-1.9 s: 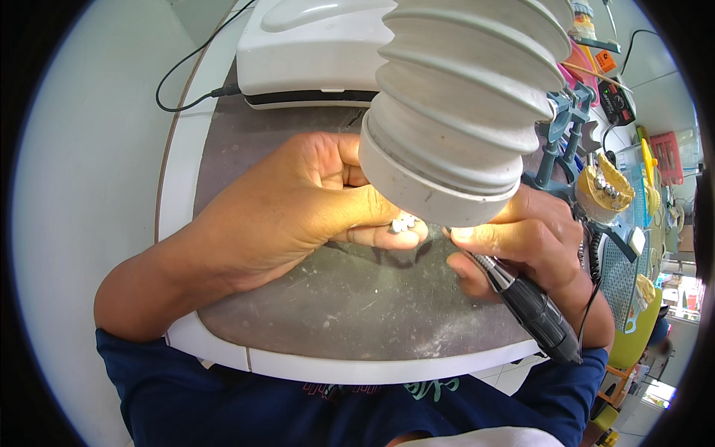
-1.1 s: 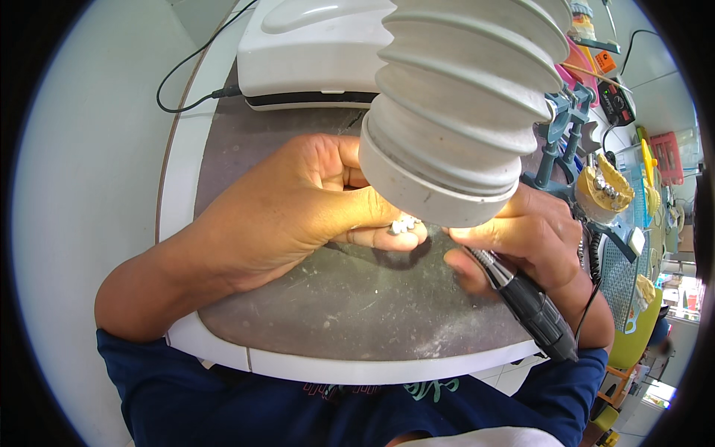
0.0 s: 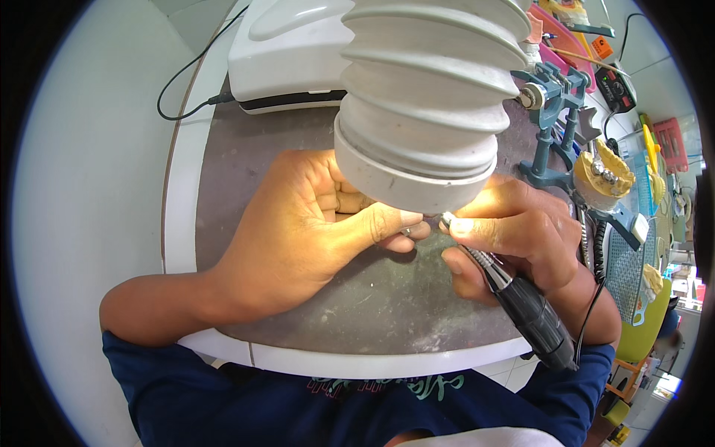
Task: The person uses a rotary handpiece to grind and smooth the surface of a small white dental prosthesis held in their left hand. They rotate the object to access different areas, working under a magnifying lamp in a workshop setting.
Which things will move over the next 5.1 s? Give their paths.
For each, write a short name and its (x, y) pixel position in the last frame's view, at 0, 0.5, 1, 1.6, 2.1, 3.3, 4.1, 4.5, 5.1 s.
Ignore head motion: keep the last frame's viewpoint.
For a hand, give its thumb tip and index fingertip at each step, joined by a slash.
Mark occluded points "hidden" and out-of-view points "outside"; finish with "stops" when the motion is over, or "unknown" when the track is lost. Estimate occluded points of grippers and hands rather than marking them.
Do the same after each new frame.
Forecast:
small white dental bridge: (407, 230) (408, 230) (406, 228) (397, 231) (395, 231) hidden hidden (398, 219) (395, 217)
left hand: (415, 212)/(419, 168) (413, 209)/(417, 166) (416, 208)/(417, 167) (416, 211)/(422, 170) (418, 209)/(418, 168) (404, 204)/(412, 179) (405, 208)/(412, 181) (402, 201)/(412, 181) (400, 194)/(413, 182)

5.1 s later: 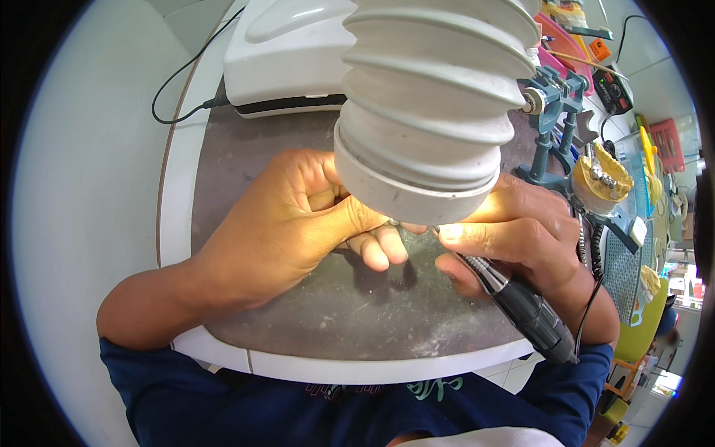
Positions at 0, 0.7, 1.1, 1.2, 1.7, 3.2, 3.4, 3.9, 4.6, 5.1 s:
black and silver rotary handpiece: (516, 299) (516, 297) (532, 289) (532, 290) (516, 295) stops
left hand: (399, 200)/(411, 186) (395, 207)/(405, 181) (408, 218)/(411, 177) (416, 220)/(417, 171) (411, 219)/(424, 200) (420, 237)/(416, 186) (416, 241)/(413, 190) (413, 237)/(412, 190) (414, 235)/(413, 188) (414, 225)/(413, 177)
right hand: (438, 247)/(452, 225) (440, 246)/(454, 224) (452, 239)/(479, 215) (451, 241)/(480, 219) (441, 249)/(459, 231) stops

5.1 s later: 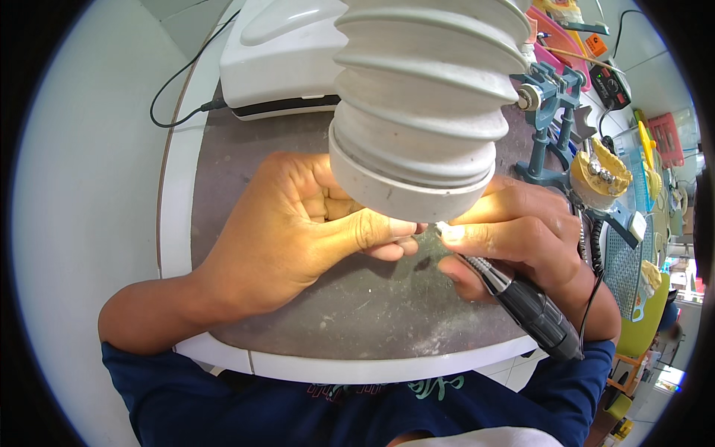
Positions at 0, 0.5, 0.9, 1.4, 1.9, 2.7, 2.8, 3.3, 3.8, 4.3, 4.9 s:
right hand: (442, 245)/(453, 226) (440, 246)/(455, 223) (439, 245)/(454, 223) (439, 245)/(452, 222) (437, 248)/(449, 224) (448, 259)/(470, 236) (446, 261)/(468, 240) (439, 261)/(455, 243) stops

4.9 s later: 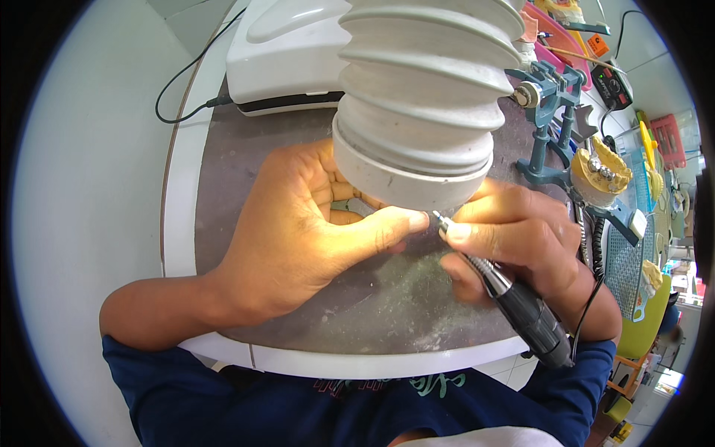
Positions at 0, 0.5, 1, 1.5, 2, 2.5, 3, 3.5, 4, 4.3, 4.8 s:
black and silver rotary handpiece: (514, 301) (515, 298) (511, 304) (508, 302) (509, 302) (512, 297) (513, 298) (515, 296) (513, 298) (528, 291) (518, 292)
left hand: (416, 219)/(415, 174) (419, 220)/(412, 165) (421, 218)/(415, 159) (419, 217)/(414, 166) (419, 216)/(413, 167) (420, 217)/(419, 168) (423, 213)/(424, 161) (418, 215)/(418, 170) (415, 213)/(418, 170) (408, 205)/(413, 164) (407, 219)/(411, 166)
right hand: (440, 252)/(458, 233) (441, 254)/(457, 233) (439, 254)/(458, 231) (439, 254)/(452, 231) (439, 251)/(454, 230) (437, 254)/(453, 228) (438, 253)/(454, 227) (441, 254)/(458, 228) (443, 255)/(456, 230) (454, 246)/(474, 221) (445, 249)/(467, 227)

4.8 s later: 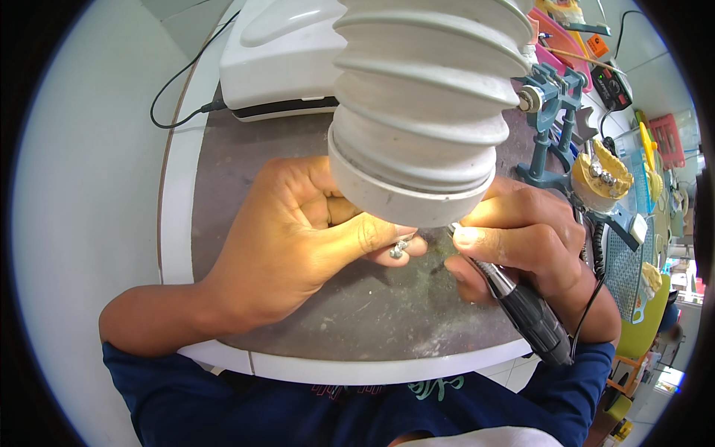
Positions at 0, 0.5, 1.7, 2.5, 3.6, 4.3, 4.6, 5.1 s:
small white dental bridge: (400, 248) (400, 248) (398, 235) (379, 215) (420, 222) (395, 177) (438, 246) (464, 293)
black and silver rotary handpiece: (517, 299) (513, 307) (515, 302) (538, 300) (547, 362) (518, 364) (543, 372) (552, 357)
left hand: (406, 227)/(409, 172) (401, 226)/(408, 178) (404, 210)/(418, 190) (387, 193)/(402, 180) (424, 208)/(423, 191) (405, 171)/(403, 149) (445, 233)/(438, 208) (441, 293)/(447, 264)
right hand: (444, 256)/(466, 235) (441, 265)/(462, 241) (442, 265)/(460, 238) (469, 252)/(485, 232) (508, 341)/(510, 322) (508, 368)/(507, 344) (499, 361)/(508, 337) (513, 335)/(523, 312)

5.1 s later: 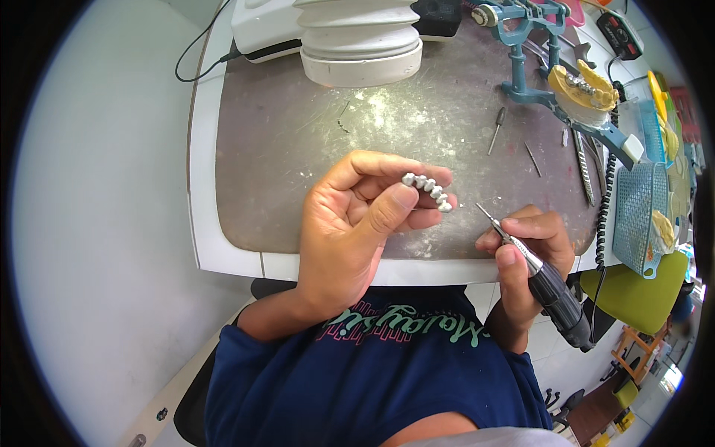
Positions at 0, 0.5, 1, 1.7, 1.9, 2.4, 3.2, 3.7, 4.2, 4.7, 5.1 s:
small white dental bridge: (430, 188) (429, 191) (431, 193) (428, 204) (427, 207) (420, 230) (424, 238) (423, 230) (424, 239) stops
black and silver rotary handpiece: (543, 280) (541, 280) (542, 281) (503, 301) (501, 300) (489, 323) (487, 319) (488, 318) (489, 320) (485, 322) (484, 323)
left hand: (404, 184)/(412, 161) (404, 196)/(408, 172) (409, 205)/(407, 176) (422, 233)/(403, 207) (423, 238)/(409, 208) (415, 273)/(401, 205) (440, 267)/(400, 171) (431, 263)/(407, 190) (418, 275)/(408, 232) (427, 270)/(399, 227) (428, 270)/(398, 227)
right hand: (499, 249)/(508, 225) (494, 247)/(506, 222) (495, 248)/(508, 224) (439, 252)/(477, 220) (436, 260)/(471, 223) (430, 283)/(481, 264) (427, 274)/(470, 258) (432, 272)/(475, 257) (431, 273)/(472, 260) (430, 275)/(467, 262) (427, 280)/(465, 265)

